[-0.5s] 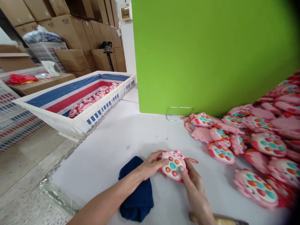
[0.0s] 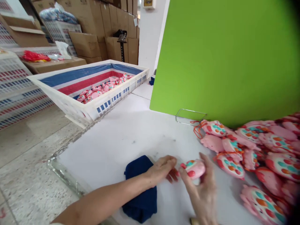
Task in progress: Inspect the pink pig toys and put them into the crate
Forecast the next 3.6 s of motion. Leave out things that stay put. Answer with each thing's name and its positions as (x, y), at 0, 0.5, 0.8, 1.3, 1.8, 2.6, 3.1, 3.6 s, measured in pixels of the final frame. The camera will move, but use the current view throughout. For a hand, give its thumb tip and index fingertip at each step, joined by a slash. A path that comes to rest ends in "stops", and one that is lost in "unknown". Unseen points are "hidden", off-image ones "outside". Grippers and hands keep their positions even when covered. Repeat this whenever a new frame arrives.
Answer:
pink pig toy with colored buttons: (194, 169) (178, 155) (180, 165) (176, 166) (178, 169) (177, 168) (178, 170) (175, 170)
left hand: (176, 156)/(179, 163) (164, 149)/(166, 155) (173, 159)/(176, 165) (176, 167)/(177, 159) (176, 166)/(175, 158) (180, 178)/(178, 161) (181, 180)/(179, 163) (179, 168)/(178, 163)
right hand: (186, 164)/(206, 150) (173, 154)/(178, 145) (194, 160)/(188, 151) unknown

